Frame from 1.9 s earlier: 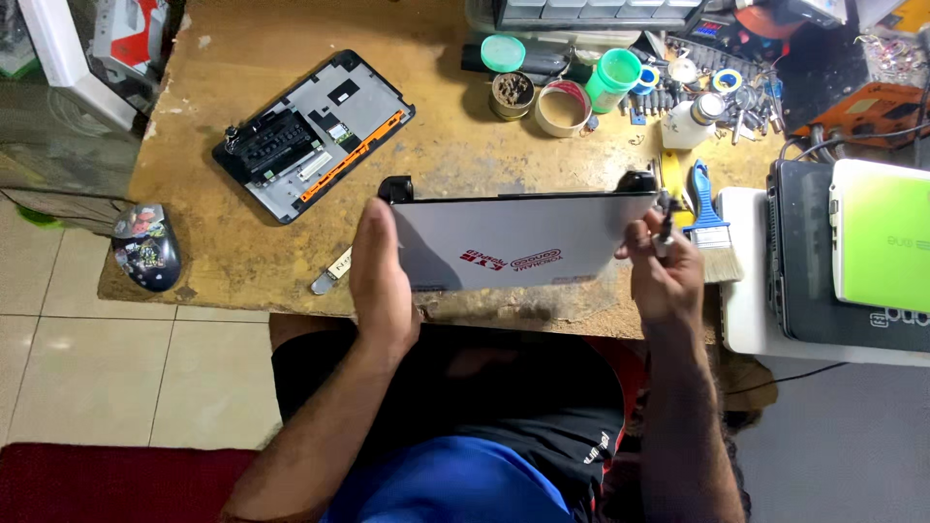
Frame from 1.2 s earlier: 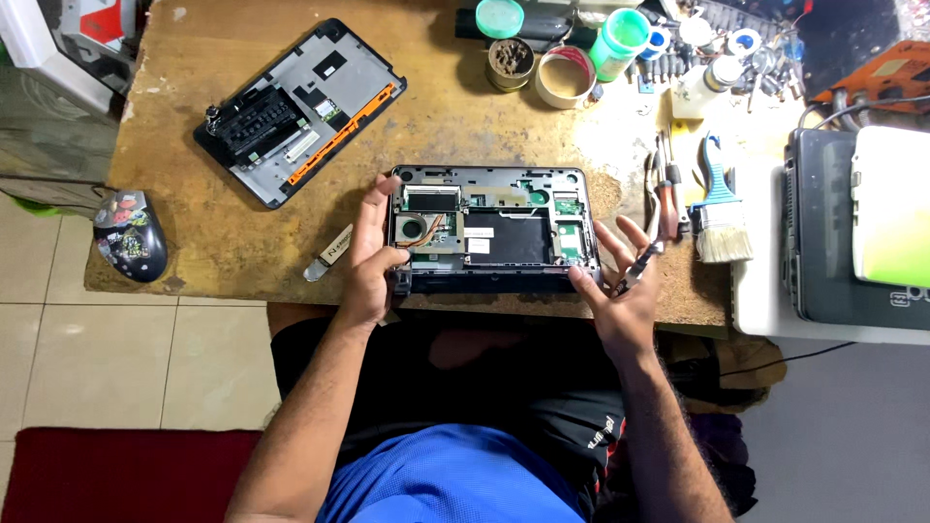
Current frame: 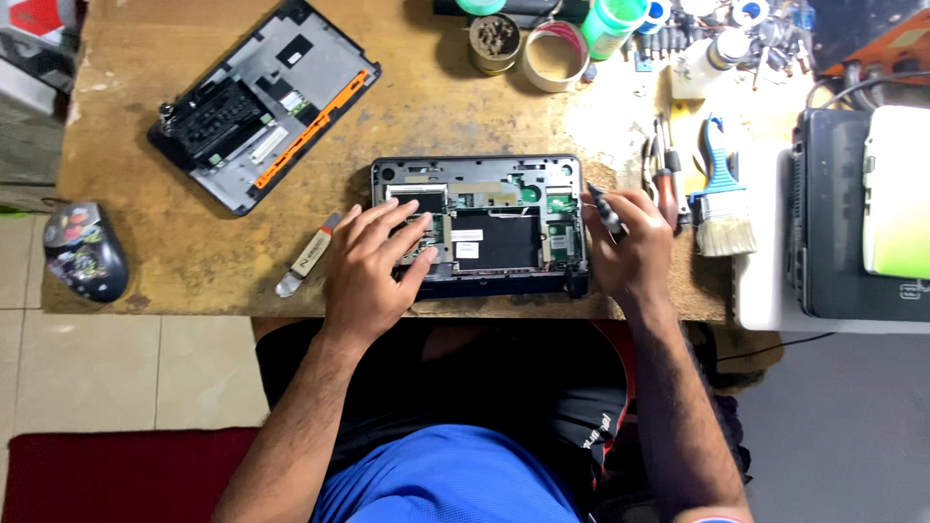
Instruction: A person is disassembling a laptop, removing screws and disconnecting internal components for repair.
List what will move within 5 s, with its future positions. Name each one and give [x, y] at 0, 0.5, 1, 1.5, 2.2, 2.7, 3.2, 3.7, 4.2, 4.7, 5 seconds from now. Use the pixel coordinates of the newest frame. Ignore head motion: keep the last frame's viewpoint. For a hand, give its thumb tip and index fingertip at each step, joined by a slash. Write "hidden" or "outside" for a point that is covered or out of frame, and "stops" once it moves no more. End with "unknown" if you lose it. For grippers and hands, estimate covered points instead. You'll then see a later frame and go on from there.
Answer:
black and silver precision screwdriver: [606, 214] [599, 202] [580, 221] [583, 215] [586, 217] [557, 191] [574, 199] [556, 219] [551, 218] [536, 224] [491, 212]
flat black laptop battery: [212, 119] [212, 119] [212, 119] [229, 115] [387, 166] [500, 210] [508, 214] [499, 241] [499, 237] [495, 235] [485, 239]
left hand: [436, 250]/[431, 224] [396, 243]/[393, 218] [247, 205]/[247, 201] [260, 141]/[221, 91] [404, 196]/[379, 123] [494, 242]/[504, 185] [465, 198]/[459, 156] [459, 225]/[467, 189] [461, 227]/[471, 186] [449, 214]/[453, 198] [449, 214]/[453, 205]
right hand: [587, 208]/[587, 198] [575, 215]/[577, 201] [563, 212]/[577, 204] [569, 212]/[585, 199] [564, 202]/[581, 189] [524, 203]/[525, 160] [548, 211]/[548, 177] [534, 239]/[542, 213] [540, 230]/[541, 205] [521, 224]/[518, 202] [492, 214]/[482, 197]

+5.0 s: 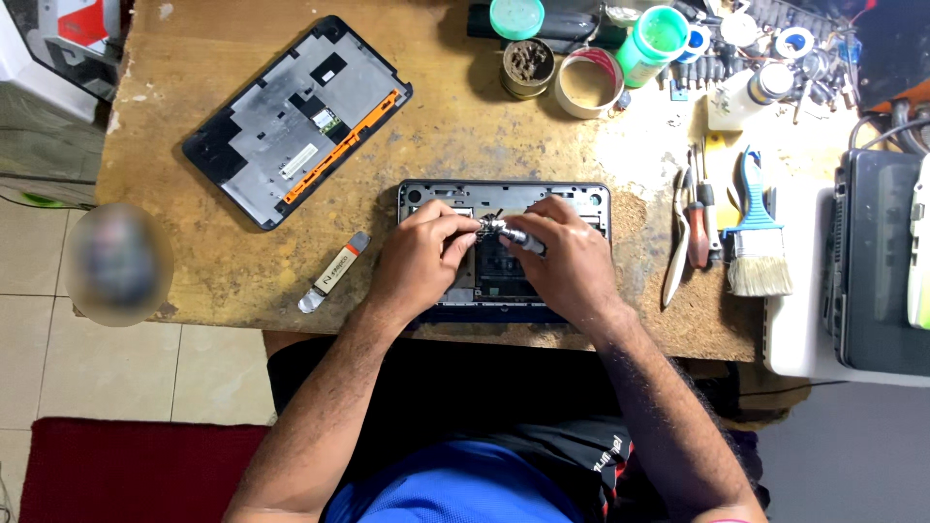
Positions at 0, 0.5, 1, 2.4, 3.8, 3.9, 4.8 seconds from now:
black and silver precision screwdriver: [516, 237] [494, 265] [528, 242] [508, 185] [501, 194] [502, 192] [613, 254]
left hand: [473, 236]/[478, 227] [477, 221]/[485, 215] [489, 228]/[493, 220] [477, 236]/[479, 233] [479, 233]/[471, 233] [481, 232]/[472, 231] [479, 282]/[468, 244]
right hand: [517, 239]/[508, 222] [514, 261]/[497, 248] [518, 246]/[510, 218] [499, 224]/[510, 214] [495, 228]/[511, 211] [496, 229]/[510, 210] [580, 254]/[600, 234]

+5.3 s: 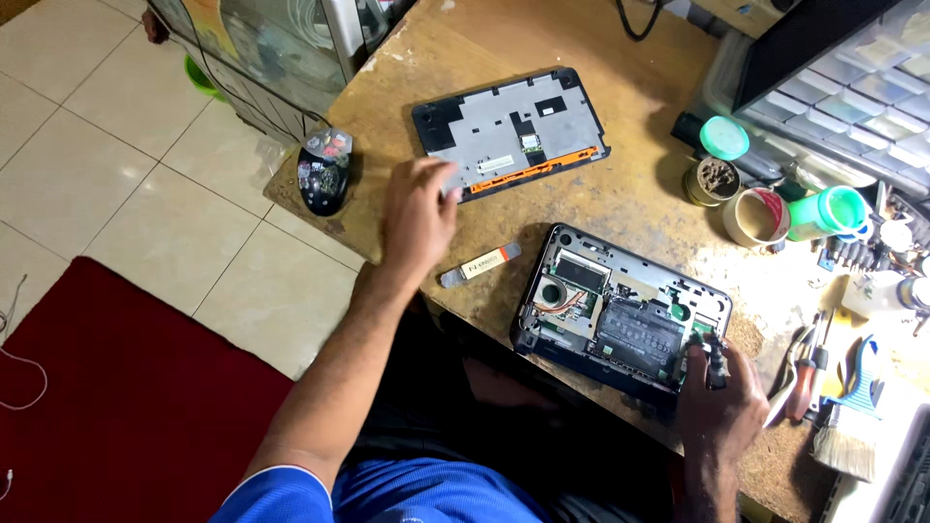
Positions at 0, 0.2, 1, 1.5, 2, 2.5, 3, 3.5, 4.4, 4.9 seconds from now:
black and silver precision screwdriver: [716, 360] [717, 363] [721, 366] [720, 368] [722, 368] [721, 369] [713, 368] [718, 371] [777, 404] [785, 411]
laptop bottom cover with orange strip: [510, 135] [509, 137] [514, 175] stops
left hand: [463, 191]/[466, 176] [449, 190]/[445, 167] [448, 231]/[447, 204] [466, 206]/[466, 207] [475, 206]/[478, 205] [486, 204]/[483, 200] [489, 198]/[481, 198] [495, 193]/[486, 192] [682, 347]/[672, 338] [676, 350]/[669, 344]
right hand: [699, 348]/[713, 340] [696, 345]/[708, 337] [687, 349]/[703, 340] [689, 350]/[703, 340] [690, 350]/[704, 340] [689, 350]/[701, 340] [688, 356]/[707, 342] [692, 363]/[713, 352] [789, 408]/[825, 414] [790, 410]/[822, 415]

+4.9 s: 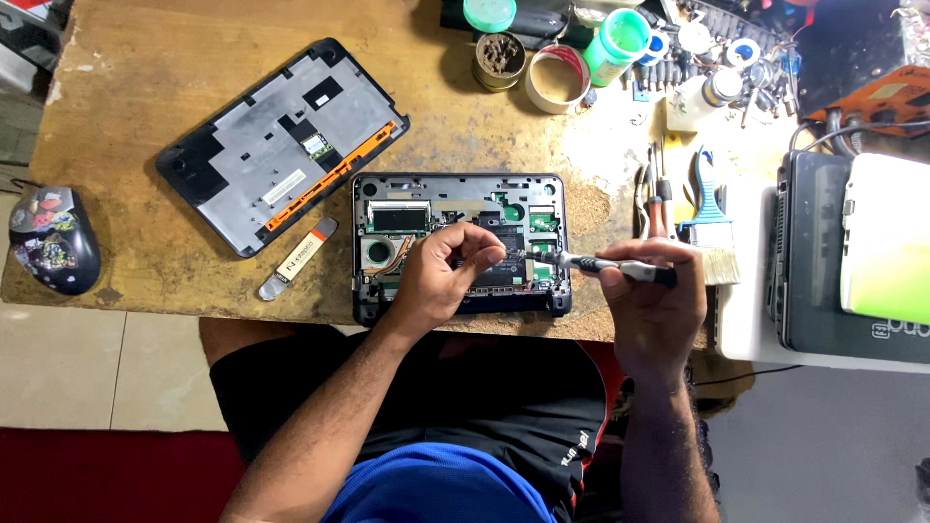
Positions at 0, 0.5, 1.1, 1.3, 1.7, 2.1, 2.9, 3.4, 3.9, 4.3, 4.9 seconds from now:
black and silver precision screwdriver: [607, 267] [602, 245] [564, 246] [568, 240] [556, 233] [551, 241] [557, 239] [548, 236] [564, 240] [509, 227] [465, 164]
left hand: [505, 254]/[500, 250] [509, 258]/[518, 217] [505, 264]/[520, 222] [502, 263]/[520, 220] [497, 262]/[521, 222] [499, 264]/[521, 223] [488, 267]/[507, 230] [423, 250]/[433, 233] [360, 225]/[362, 207] [260, 178]/[266, 175] [303, 165]/[298, 173]
right hand: [610, 265]/[638, 255] [592, 242]/[630, 204] [567, 240]/[568, 207] [557, 236]/[559, 223] [551, 240]/[545, 218] [547, 253]/[532, 202] [538, 236]/[544, 215] [545, 248]/[530, 193] [552, 257]/[558, 250] [500, 237]/[502, 224] [447, 177]/[463, 157]

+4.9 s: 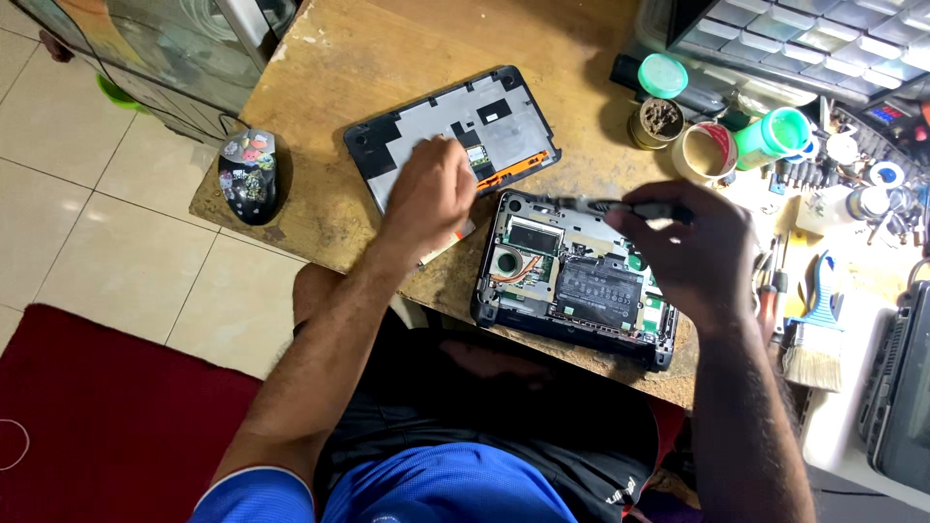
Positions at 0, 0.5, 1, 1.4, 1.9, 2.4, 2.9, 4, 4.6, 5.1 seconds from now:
black and silver precision screwdriver: [632, 209] [583, 186] [581, 184] [549, 169] [525, 177] [533, 161] [536, 157] [530, 172] [529, 178] [608, 164]
left hand: [465, 167]/[458, 173] [509, 187]/[508, 188] [502, 187]/[508, 186] [505, 203]/[506, 197] [497, 203]/[503, 195] [424, 170]/[433, 167] [410, 192]/[409, 185] [509, 210]/[512, 211] [497, 201]/[508, 212] [518, 211]/[515, 207]
right hand: [611, 215]/[631, 202] [587, 184]/[600, 174] [580, 180]/[595, 174] [555, 169]/[551, 163] [528, 163]/[534, 156] [521, 151]/[529, 153] [532, 170]/[503, 121] [538, 164]/[508, 123] [531, 178]/[508, 124] [601, 170]/[645, 111]

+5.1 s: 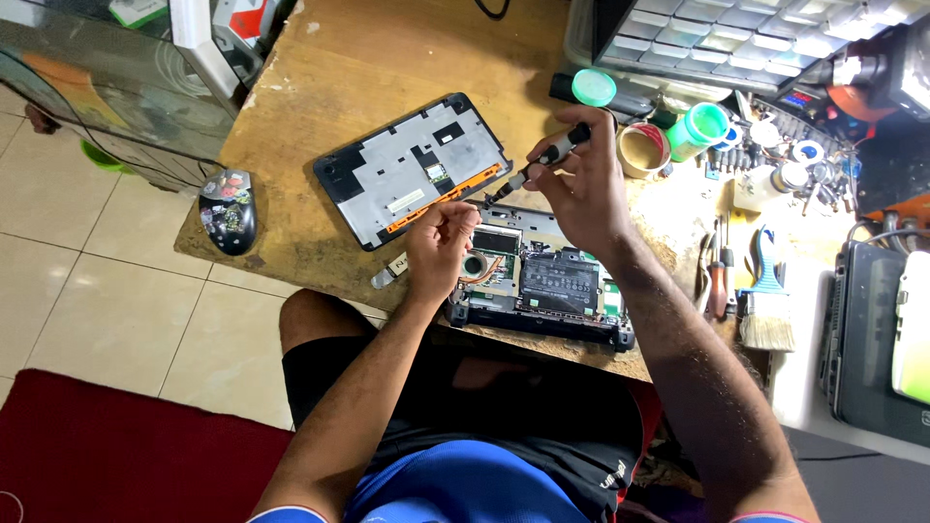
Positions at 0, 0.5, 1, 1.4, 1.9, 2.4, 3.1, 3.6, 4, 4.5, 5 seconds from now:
black and silver precision screwdriver: [541, 161] [548, 169] [547, 173] [556, 177] [549, 184] [558, 180] [545, 188] [534, 193] [534, 198] [540, 193] [547, 192]
left hand: [474, 214]/[471, 212] [480, 220]/[477, 217] [482, 222]/[483, 220] [477, 220]/[477, 217] [491, 226]/[489, 225] [471, 214]/[481, 201] [472, 215]/[484, 209] [460, 219]/[466, 215] [373, 204]/[376, 199] [396, 199]/[386, 207] [515, 207]/[506, 222]
right hand: [536, 167]/[563, 113] [540, 170]/[572, 128] [535, 180]/[561, 131] [549, 181]/[581, 140] [544, 184]/[574, 146] [551, 185]/[563, 142] [541, 185]/[533, 159] [526, 185]/[523, 175] [531, 180]/[529, 171] [531, 195]/[526, 163] [542, 194]/[524, 148]

